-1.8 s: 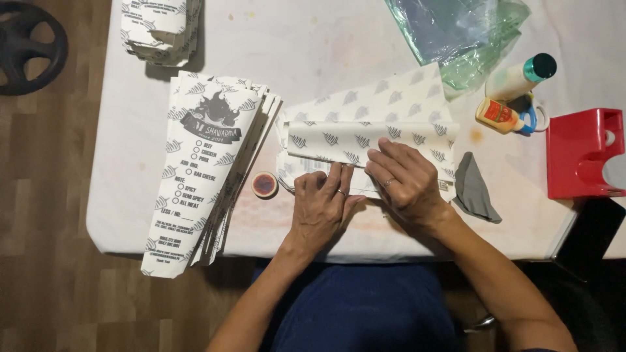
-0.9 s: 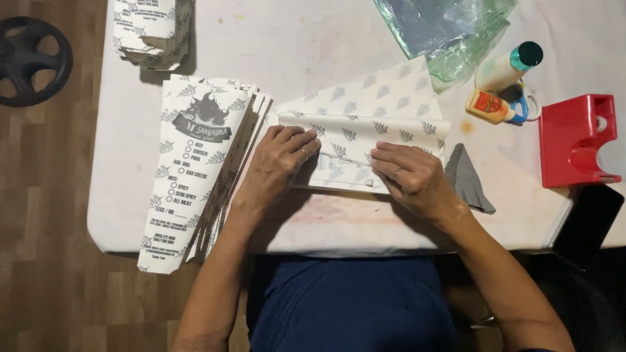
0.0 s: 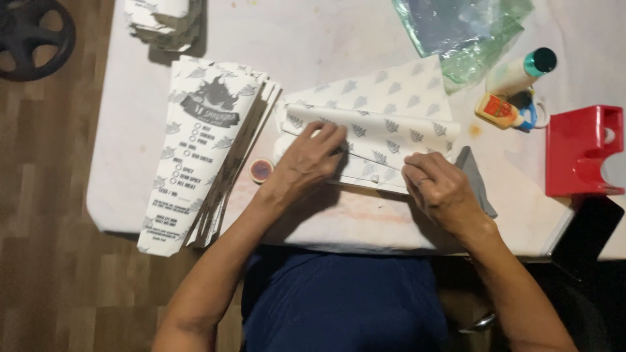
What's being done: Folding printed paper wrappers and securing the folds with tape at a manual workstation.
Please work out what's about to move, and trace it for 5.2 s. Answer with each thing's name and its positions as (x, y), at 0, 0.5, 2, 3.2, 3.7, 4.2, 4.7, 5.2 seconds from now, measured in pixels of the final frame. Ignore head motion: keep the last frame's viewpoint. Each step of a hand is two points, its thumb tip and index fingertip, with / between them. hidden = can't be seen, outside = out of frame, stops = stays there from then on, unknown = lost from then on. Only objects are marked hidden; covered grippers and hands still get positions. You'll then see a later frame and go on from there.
printed paper shawarma wrapper: (367, 147) (367, 145) (365, 147) (379, 155) (372, 150) (368, 127) (202, 140) (192, 154)
small round red-topped jar: (261, 170) (261, 170) (441, 126) (296, 115) (483, 147) (482, 148) (479, 149) (484, 145)
left hand: (345, 150)/(340, 154) (373, 181)/(371, 147) (378, 209)/(375, 152) (381, 202)/(369, 164) (350, 146)/(354, 148) (343, 127)/(359, 108) (173, 174)/(172, 160) (350, 184)/(348, 166)
right hand: (403, 170)/(405, 171) (408, 181)/(409, 173) (440, 141)/(438, 122) (295, 127)/(287, 117) (478, 154)/(483, 138) (480, 152)/(486, 140) (463, 149)/(471, 137) (379, 195)/(371, 180)

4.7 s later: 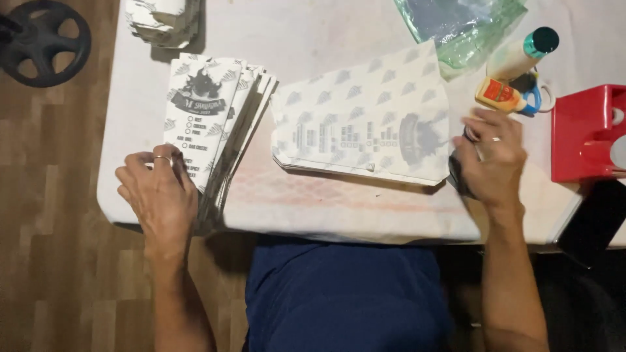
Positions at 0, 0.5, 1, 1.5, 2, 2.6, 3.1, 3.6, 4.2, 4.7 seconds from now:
printed paper shawarma wrapper: (199, 132) (188, 146) stops
small round red-topped jar: (472, 133) (476, 128) (476, 128) (473, 128) (326, 159) (373, 166) (398, 172) (441, 166) (486, 159) (486, 159)
left hand: (173, 166)/(171, 151) (344, 171)/(341, 154) (364, 177)/(366, 166) (351, 174)/(360, 168) (315, 171)/(312, 134) (340, 175)/(356, 159) (351, 179)/(366, 165) (350, 164)/(362, 158) (357, 164)/(357, 163) (357, 167)/(359, 162)
right hand: (459, 134)/(466, 121) (372, 182)/(364, 167) (382, 183)/(379, 174) (466, 137)/(478, 122) (333, 169)/(327, 154) (376, 177)/(375, 166) (398, 183)/(397, 173) (481, 160)/(480, 145) (405, 173)/(405, 166) (404, 173)/(405, 169)

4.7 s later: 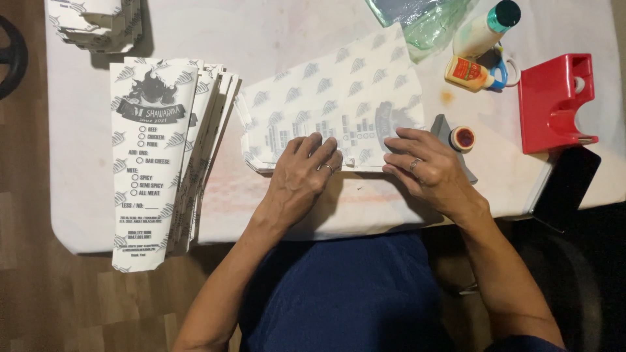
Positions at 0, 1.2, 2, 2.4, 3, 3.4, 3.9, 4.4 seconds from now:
printed paper shawarma wrapper: (335, 108) (335, 108) (335, 114) (334, 115) (335, 114) (335, 114) (341, 112) (345, 91)
left hand: (335, 163)/(337, 158) (324, 159)/(334, 149) (229, 141)/(232, 136) (232, 158)/(233, 144) (229, 151)/(236, 139) (253, 145)/(235, 120) (264, 130)/(262, 120) (252, 141)/(248, 136)
right hand: (384, 164)/(384, 160) (385, 167)/(382, 156) (386, 172)/(388, 172) (383, 169)/(386, 169) (386, 167)/(385, 168) (384, 169)/(387, 167) (417, 134)/(428, 118) (401, 86)/(429, 40)

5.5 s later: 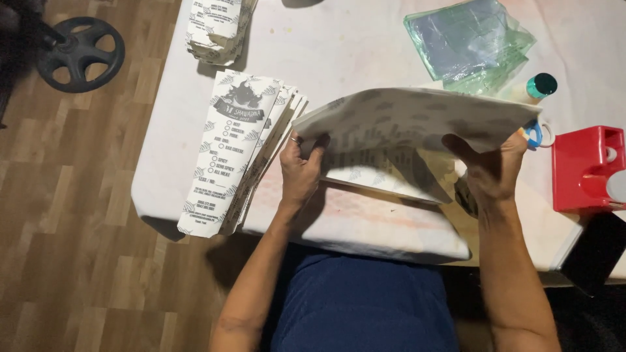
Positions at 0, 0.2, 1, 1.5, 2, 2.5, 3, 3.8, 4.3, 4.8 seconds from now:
printed paper shawarma wrapper: (401, 132) (399, 138) (395, 150) (402, 131) (395, 132) stops
left hand: (327, 141)/(317, 122) (327, 141)/(319, 125) (322, 138)/(317, 124) (322, 133)/(322, 127) (333, 149)/(329, 128) (358, 176)/(359, 172) (361, 172)/(359, 170) stops
right hand: (445, 138)/(459, 122) (449, 136)/(464, 132) (452, 142)/(454, 131) (451, 141)/(459, 141) (441, 145)/(446, 138) (439, 143)/(443, 134) (438, 142)/(456, 115) (394, 181)/(395, 179) (391, 183)/(395, 181) (391, 182)/(397, 186)

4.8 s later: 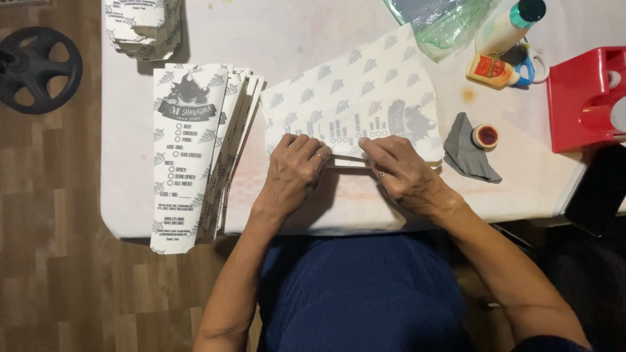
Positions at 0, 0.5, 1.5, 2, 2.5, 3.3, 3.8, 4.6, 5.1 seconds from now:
left hand: (327, 152)/(326, 156) (328, 153)/(326, 157) (290, 154)/(289, 154) (289, 144)/(279, 154) (288, 145)/(277, 152) (285, 149)/(297, 153) (311, 156)/(315, 154) (346, 188)/(345, 150) (348, 203)/(353, 150)
right hand: (363, 161)/(371, 163) (364, 159)/(364, 155) (364, 157)/(366, 160) (365, 148)/(368, 147) (365, 147)/(369, 143) (366, 147)/(370, 143) (364, 147)/(369, 143) (374, 148)/(383, 145) (386, 148)/(396, 145)

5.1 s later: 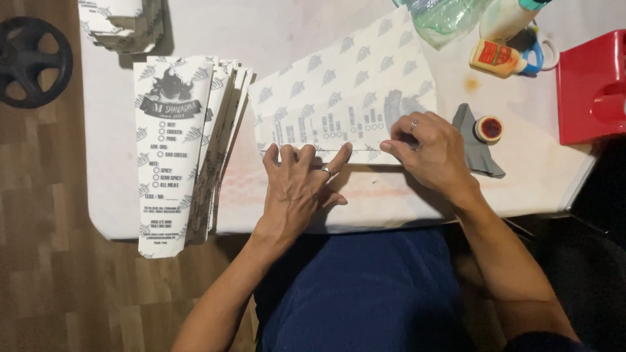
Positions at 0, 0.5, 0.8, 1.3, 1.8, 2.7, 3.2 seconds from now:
small round red-topped jar: (488, 129) (488, 129) (498, 126) hidden hidden (316, 150) (308, 142)
left hand: (344, 202)/(348, 147) (342, 198)/(346, 146) (343, 196)/(347, 145) (342, 198)/(346, 145) (341, 198)/(344, 145) (343, 204)/(308, 134) (339, 160)/(323, 140)
right hand: (383, 144)/(395, 140) (421, 140)/(444, 138) (471, 126)/(489, 123) (373, 156)/(379, 154) (389, 151)/(395, 152) (300, 152)/(310, 115) (346, 163)/(349, 153)

